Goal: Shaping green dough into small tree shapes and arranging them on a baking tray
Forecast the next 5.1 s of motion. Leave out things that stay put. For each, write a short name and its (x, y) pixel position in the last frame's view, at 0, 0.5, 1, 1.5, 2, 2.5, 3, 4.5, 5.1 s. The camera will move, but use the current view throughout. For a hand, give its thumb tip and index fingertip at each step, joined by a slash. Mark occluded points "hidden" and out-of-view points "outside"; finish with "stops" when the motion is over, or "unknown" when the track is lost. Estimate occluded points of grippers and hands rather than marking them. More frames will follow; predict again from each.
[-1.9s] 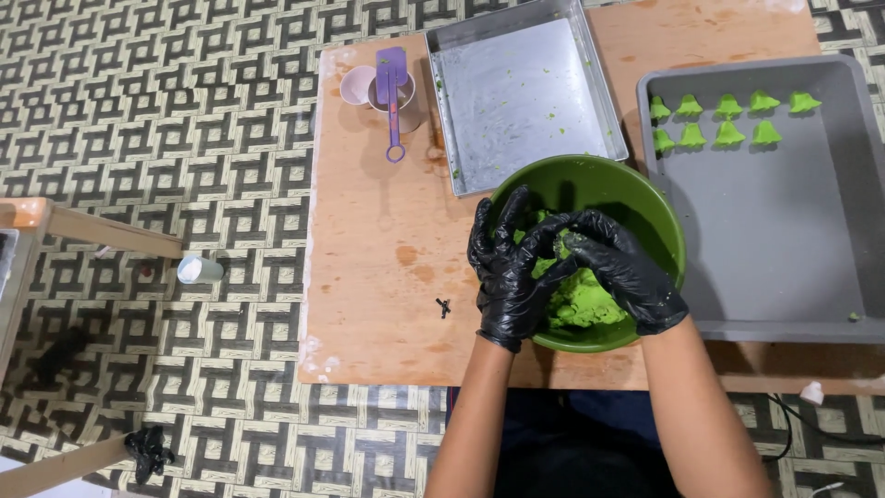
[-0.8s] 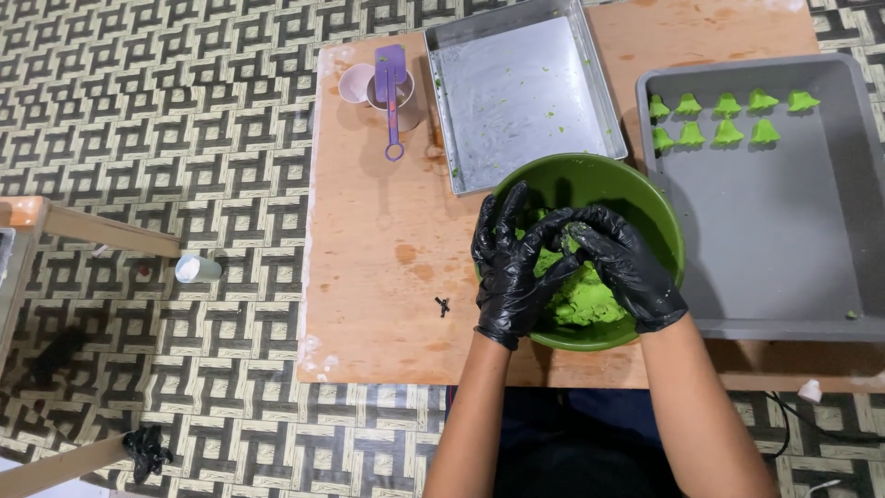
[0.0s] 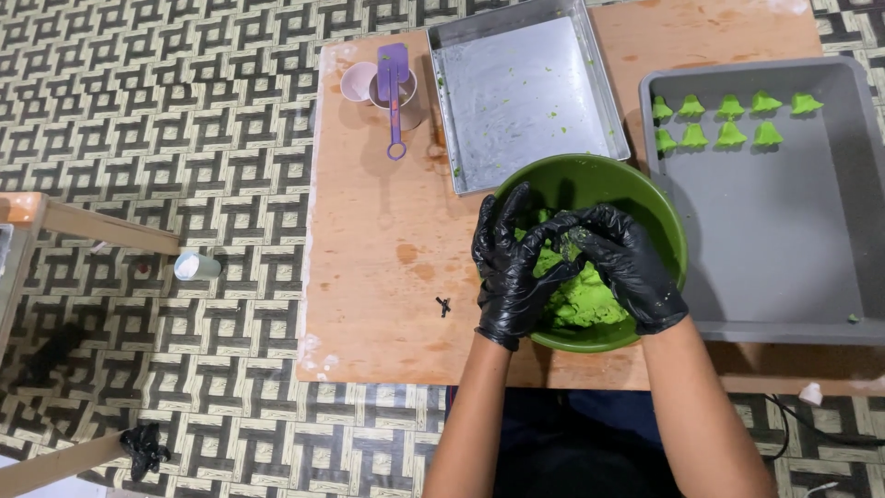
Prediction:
small metal cookie cutter: (567, 245) (562, 245) (561, 247) (559, 247) (559, 241) (557, 240) (548, 226) (563, 232) (561, 231)
small green dough piece: (568, 246) (565, 245) (563, 247) (561, 247) (566, 238) (564, 235) (583, 211) (820, 135) (817, 134)
left hand: (570, 256)/(559, 217) (571, 257)/(556, 224) (569, 253)/(556, 218) (568, 256)/(559, 218) (562, 250)/(551, 211) (563, 249)/(548, 211) (561, 237)/(531, 202) (572, 244)/(550, 210) (570, 243)/(548, 211)
right hand: (573, 230)/(576, 210) (566, 242)/(569, 219) (562, 235)/(571, 221) (560, 236)/(570, 220) (580, 206)/(587, 199) (591, 210)/(593, 199) (589, 214)/(594, 191) (815, 140)/(824, 119) (846, 109)/(841, 110)

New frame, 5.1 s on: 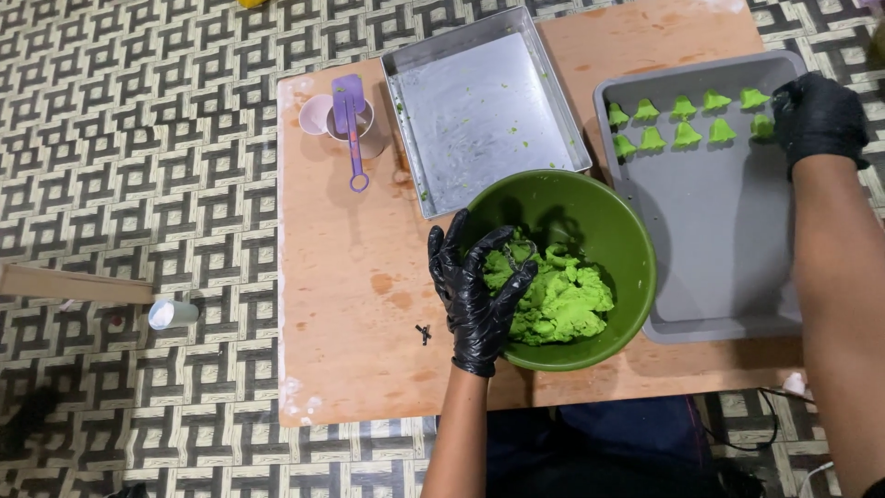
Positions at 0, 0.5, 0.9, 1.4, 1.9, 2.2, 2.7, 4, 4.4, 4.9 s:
small metal cookie cutter: (520, 250) (508, 250) (495, 249) (495, 249) (489, 251) stops
left hand: (530, 261)/(505, 231) (518, 260)/(491, 233) (509, 255)/(476, 229) (507, 254)/(474, 226) (500, 253)/(467, 226) stops
right hand: (786, 100)/(783, 100) (741, 93)/(736, 76) (537, 303)/(530, 279) (524, 297)/(520, 271) (540, 278)/(536, 266) (536, 267)/(530, 249) (546, 328)/(526, 317) (531, 298)/(509, 268) (524, 264)/(520, 230) (558, 209)/(537, 199)

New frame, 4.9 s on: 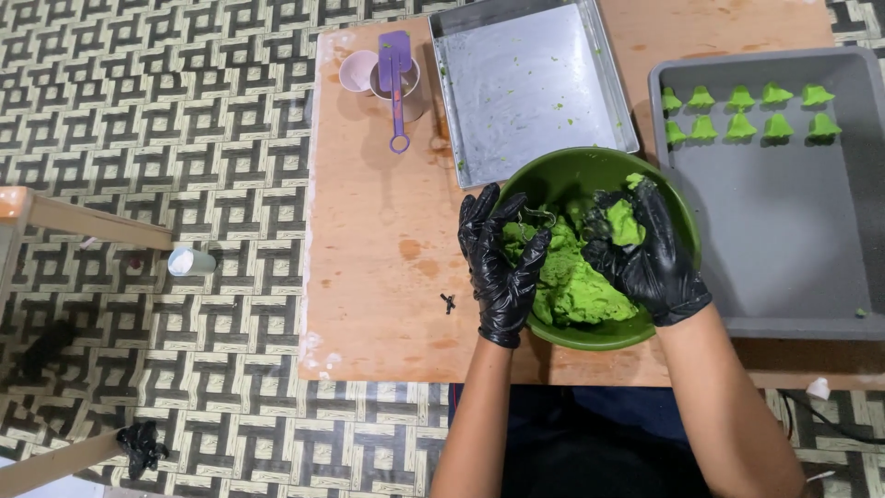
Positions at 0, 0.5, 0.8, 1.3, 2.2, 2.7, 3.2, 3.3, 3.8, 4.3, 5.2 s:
small green dough piece: (624, 223) (605, 229) (617, 233) (630, 242) (642, 238) (631, 219) (624, 223) (598, 204) (642, 235) (624, 212) (631, 225)
right hand: (613, 189)/(590, 178) (625, 210)/(601, 194) (623, 189)/(609, 181) (622, 186)/(611, 198) (660, 158)/(639, 184) (630, 186)/(626, 170) (655, 172)/(625, 178) (637, 185)/(607, 179) (652, 163)/(627, 175) (638, 186)/(605, 184) (639, 173)/(616, 170)

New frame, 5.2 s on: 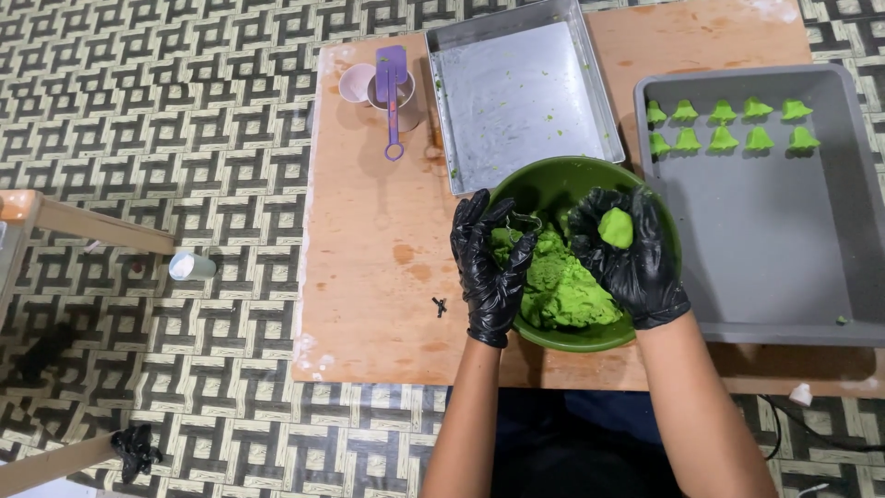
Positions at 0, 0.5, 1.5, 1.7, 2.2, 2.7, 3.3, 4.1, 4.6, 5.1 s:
small green dough piece: (615, 228) (597, 230) (575, 222) (603, 222) (586, 217) (590, 215) (573, 225) (588, 217) (580, 217) (578, 227)
right hand: (622, 178)/(600, 175) (598, 173)/(593, 177) (585, 211)/(577, 186) (620, 181)/(595, 173) (584, 201)/(593, 182) (585, 200)/(588, 190) (590, 198)/(571, 204) (574, 218)/(573, 202) (563, 225)/(567, 202) (579, 210)/(585, 205)

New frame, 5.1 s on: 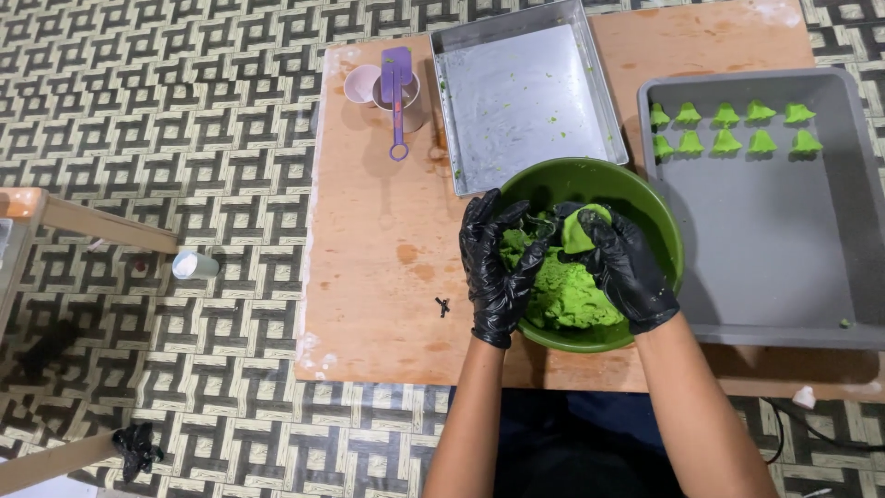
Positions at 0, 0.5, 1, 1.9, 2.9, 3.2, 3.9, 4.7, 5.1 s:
small metal cookie cutter: (538, 225) (559, 239) (565, 231) (565, 227) (562, 228) (561, 227) (564, 235) (562, 244) (561, 244)
small green dough piece: (582, 228) (565, 235) (567, 230) (568, 227) (568, 227) (567, 226) (569, 233) (567, 240) (564, 240)
left hand: (545, 230)/(520, 203) (567, 254)/(554, 214) (563, 249)/(555, 214) (566, 238)/(555, 206) (561, 238)/(551, 210) (561, 236)/(550, 204) (569, 247)/(557, 210) (571, 253)/(556, 217) (565, 253)/(556, 219)
right hand: (584, 211)/(589, 206) (596, 231)/(612, 213) (583, 261)/(593, 226) (578, 254)/(587, 221) (625, 238)/(614, 205) (600, 244)/(615, 212) (612, 240)/(623, 202) (596, 235)/(603, 189) (598, 245)/(601, 196)

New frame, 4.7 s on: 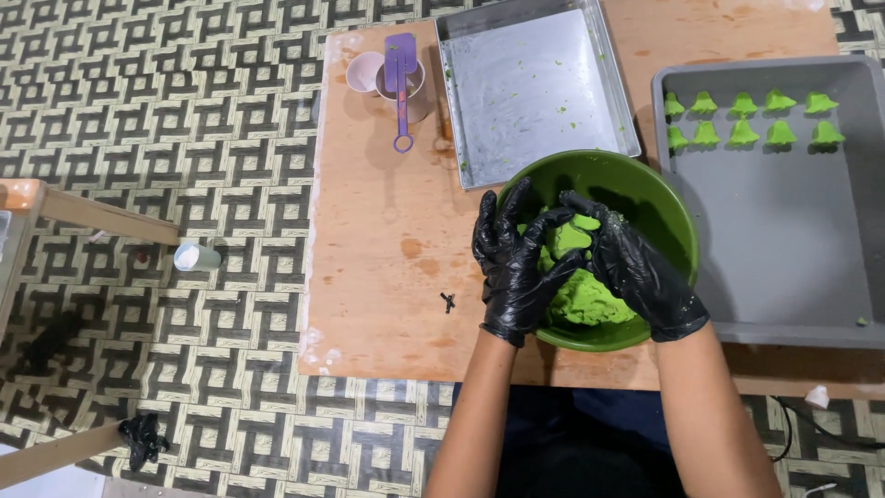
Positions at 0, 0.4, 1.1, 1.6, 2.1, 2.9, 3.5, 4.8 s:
right hand: (604, 230)/(612, 183) (606, 240)/(610, 189) (595, 223)/(581, 189) (592, 215)/(589, 179) (590, 233)/(576, 189) (591, 238)/(576, 202) (582, 276)/(580, 226) (583, 230)/(578, 208)

